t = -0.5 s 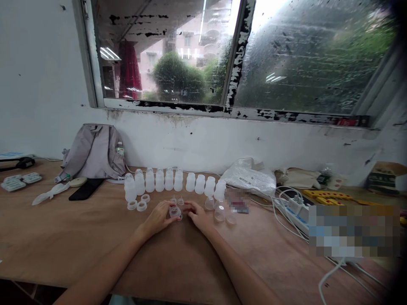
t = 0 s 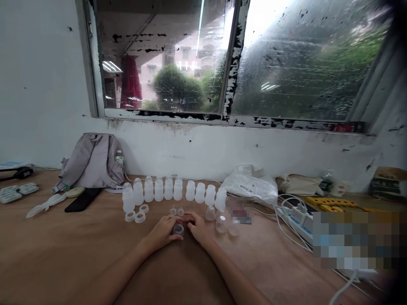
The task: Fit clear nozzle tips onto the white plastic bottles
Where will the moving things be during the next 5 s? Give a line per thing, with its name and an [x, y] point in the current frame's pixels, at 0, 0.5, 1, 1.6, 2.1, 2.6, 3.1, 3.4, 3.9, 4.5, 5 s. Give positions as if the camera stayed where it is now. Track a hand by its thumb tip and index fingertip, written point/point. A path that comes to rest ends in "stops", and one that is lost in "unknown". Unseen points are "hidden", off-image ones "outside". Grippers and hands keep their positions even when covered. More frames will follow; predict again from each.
white plastic bottle: [191, 191] [191, 191] [191, 191] [191, 191] [191, 189] [191, 205] [182, 232] [180, 232] [182, 235] stops
white screw ring: [179, 229] [178, 225] [191, 217] [192, 219] [200, 215] [207, 213] [194, 210] [188, 217] stops
clear nozzle tip: [181, 221] [179, 224] [192, 218] [193, 220] [202, 216] [209, 214] [195, 210] [192, 216] stops
left hand: [183, 240]/[183, 221] [177, 217]/[178, 221] [189, 219]/[191, 218] [191, 224]/[192, 222] [193, 193]/[191, 183] [189, 194]/[190, 192] [192, 223]/[185, 207] [191, 228]/[183, 212] [194, 234]/[186, 215] [193, 234]/[186, 215] [192, 230]/[187, 216]
right hand: [191, 225]/[183, 214] [185, 229]/[177, 219] [194, 217]/[194, 217] [194, 219]/[193, 218] [201, 214]/[196, 212] [205, 209]/[203, 206] [199, 208]/[196, 204] [194, 213]/[191, 207] stops

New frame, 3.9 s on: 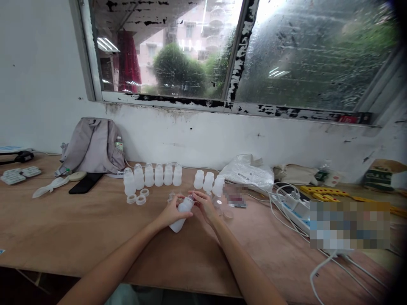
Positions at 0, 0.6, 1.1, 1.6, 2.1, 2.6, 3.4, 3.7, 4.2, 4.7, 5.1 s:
white plastic bottle: [181, 216] [181, 216] [182, 218] [183, 217] [182, 208] [182, 208] [181, 205] [180, 205] [180, 205] [180, 206] [177, 201]
white screw ring: [188, 202] [188, 202] [189, 202] [190, 202] [189, 201] [189, 201] [187, 201] [185, 201] [185, 200] [186, 201] [182, 196]
clear nozzle tip: [191, 198] [191, 198] [191, 198] [192, 198] [192, 197] [192, 199] [190, 197] hidden hidden hidden [185, 190]
left hand: [192, 215]/[185, 199] [191, 215]/[185, 198] [190, 211]/[185, 200] [191, 207]/[190, 209] [191, 210]/[186, 200] [189, 210]/[184, 199] [188, 208]/[184, 197] [188, 209]/[183, 196] [190, 209]/[185, 201] [189, 209]/[183, 203] [185, 203]/[178, 198]
right hand: [193, 194]/[190, 191] [193, 194]/[191, 195] [194, 195]/[191, 193] [195, 193]/[192, 193] [195, 192]/[192, 191] [193, 193]/[195, 199] [193, 193]/[194, 199] [187, 200]/[187, 198] [187, 198]/[186, 198] [185, 199]/[186, 200] [202, 195]/[200, 186]

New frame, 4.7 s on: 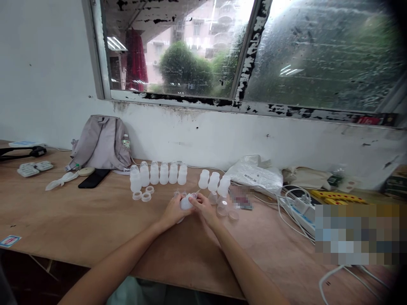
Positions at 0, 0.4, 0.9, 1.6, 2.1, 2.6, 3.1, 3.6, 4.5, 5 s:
white plastic bottle: [185, 204] [182, 200] [183, 200] [186, 203] [186, 204] [183, 204] [179, 201] [187, 205] [190, 183] [191, 176]
white screw ring: [191, 200] [187, 195] [187, 196] [192, 199] [191, 199] [189, 199] [182, 195] [188, 195] [191, 176] [192, 170]
clear nozzle tip: hidden [190, 189] [191, 190] [196, 195] [195, 195] [193, 194] [185, 190] [189, 189] hidden hidden
clear dome cap: [214, 199] [208, 200] [203, 200] [197, 195] [195, 196] [192, 195] [183, 191] [189, 189] [192, 172] [192, 167]
left hand: [194, 208]/[188, 202] [190, 202]/[183, 197] [191, 203]/[185, 197] [194, 212]/[190, 200] [192, 213]/[189, 198] [191, 212]/[188, 199] [187, 208]/[183, 197] [190, 209]/[189, 198] [154, 192]/[155, 190] [149, 198]/[149, 198]
right hand: [190, 198]/[191, 199] [207, 195]/[206, 186] [202, 198]/[200, 193] [204, 190]/[201, 187] [201, 192]/[199, 189] [199, 192]/[196, 189] [189, 190]/[185, 186] [197, 194]/[192, 189] unknown

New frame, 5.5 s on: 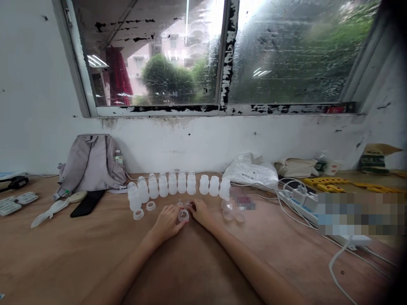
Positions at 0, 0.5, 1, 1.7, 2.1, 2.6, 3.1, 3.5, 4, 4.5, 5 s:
white screw ring: [183, 215] [186, 219] [187, 223] [187, 222] [188, 223] [188, 223] [189, 216] [189, 217] [189, 219] [188, 216] [187, 216]
clear nozzle tip: [189, 207] [192, 216] [189, 221] [188, 221] [189, 222] [190, 222] [189, 214] stops
left hand: [185, 219]/[184, 209] [190, 223]/[189, 213] [192, 229]/[189, 218] [191, 228]/[192, 218] [193, 229]/[192, 219] [194, 230]/[192, 220] [189, 214]/[188, 214] [188, 213]/[187, 214] [188, 215]/[187, 217] [187, 219]/[188, 214] [187, 219]/[187, 215]
right hand: [190, 207]/[189, 206] [194, 221]/[188, 216] [191, 218]/[188, 217] [193, 216]/[192, 219] [194, 216]/[193, 219] [195, 215]/[194, 218] [195, 215]/[191, 209] [192, 214]/[190, 212] [190, 214]/[190, 217] [190, 218]/[191, 214] [190, 218]/[191, 216]

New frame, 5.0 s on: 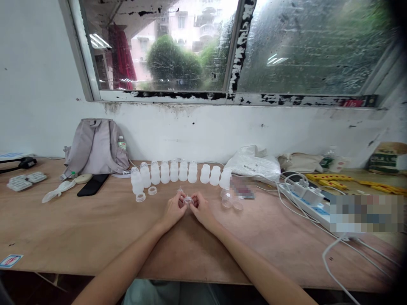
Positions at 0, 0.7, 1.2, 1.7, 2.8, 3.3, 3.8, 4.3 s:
white plastic bottle: [205, 174] [205, 173] [203, 185] [191, 197] stops
white screw ring: [188, 200] [179, 197] [176, 193] stops
clear nozzle tip: [188, 200] [179, 196] [176, 193] [175, 191] hidden hidden hidden hidden
left hand: [187, 203]/[187, 200] [179, 195]/[177, 193] [176, 188]/[177, 187] [177, 189]/[173, 185] [179, 191]/[179, 192] stops
right hand: [190, 203]/[191, 201] [203, 180]/[205, 170] [204, 178]/[203, 178] [190, 205]/[192, 191] [201, 202]/[193, 193] [200, 201]/[193, 193] [200, 202]/[191, 193] [192, 203]/[196, 189]

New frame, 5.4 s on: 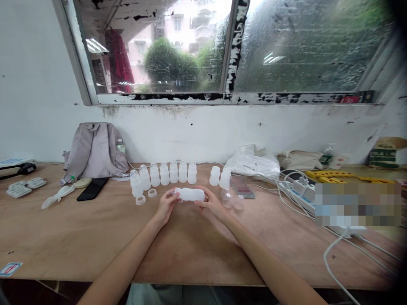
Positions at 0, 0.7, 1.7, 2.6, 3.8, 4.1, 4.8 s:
white plastic bottle: [192, 195] [192, 194] [191, 194] [191, 199] [193, 199] [190, 199] [183, 202]
white screw ring: [178, 193] [178, 193] [177, 194] [178, 195] [180, 195] [178, 192] [189, 195]
clear nozzle tip: hidden hidden hidden hidden [175, 193] [173, 189] [193, 189]
left hand: [179, 193]/[177, 189] [178, 192]/[178, 189] [177, 192]/[178, 191] [177, 192]/[178, 192] [180, 195]/[180, 190] [184, 198]/[182, 188] [190, 205]/[185, 194]
right hand: [196, 201]/[195, 188] [201, 192]/[197, 190] [202, 192]/[203, 185] [200, 192]/[197, 191] [199, 192]/[196, 201] [198, 193]/[191, 208] [224, 195]/[223, 192]

